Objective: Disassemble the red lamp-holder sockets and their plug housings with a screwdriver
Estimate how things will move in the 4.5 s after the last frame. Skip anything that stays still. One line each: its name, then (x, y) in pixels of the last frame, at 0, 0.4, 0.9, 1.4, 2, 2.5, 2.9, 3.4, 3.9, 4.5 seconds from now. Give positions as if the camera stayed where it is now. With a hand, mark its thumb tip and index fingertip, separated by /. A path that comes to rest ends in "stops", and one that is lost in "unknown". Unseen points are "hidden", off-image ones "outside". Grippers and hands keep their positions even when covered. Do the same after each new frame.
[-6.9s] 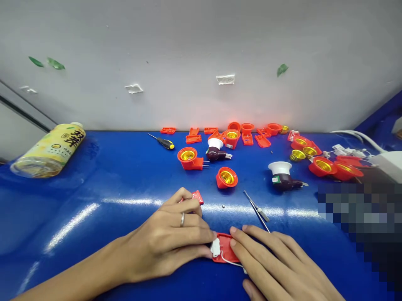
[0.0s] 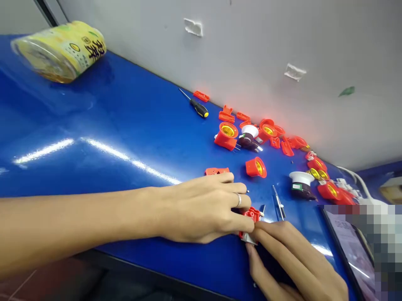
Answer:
red plug housing base with white switch and wire: (250, 224) (253, 226) (252, 226) (248, 224) (248, 223) (247, 216) (238, 221) (241, 225) (244, 226) (238, 222)
left hand: (240, 223)/(237, 232) (243, 232)/(239, 237) (245, 232)/(240, 232) (245, 227)/(240, 233) (244, 228)/(237, 233) (248, 231)/(252, 229) (243, 237)/(252, 225) (242, 231)/(249, 227) (239, 234)/(243, 230) (238, 228)/(250, 227)
right hand: (257, 240)/(251, 233) (263, 241)/(256, 237) (260, 237)/(252, 236) (264, 235)/(258, 237) (257, 233)/(251, 234) (288, 245)/(276, 225) (273, 240)/(261, 235) (280, 233)/(264, 227) (288, 249)/(258, 234) (280, 237)/(263, 226)

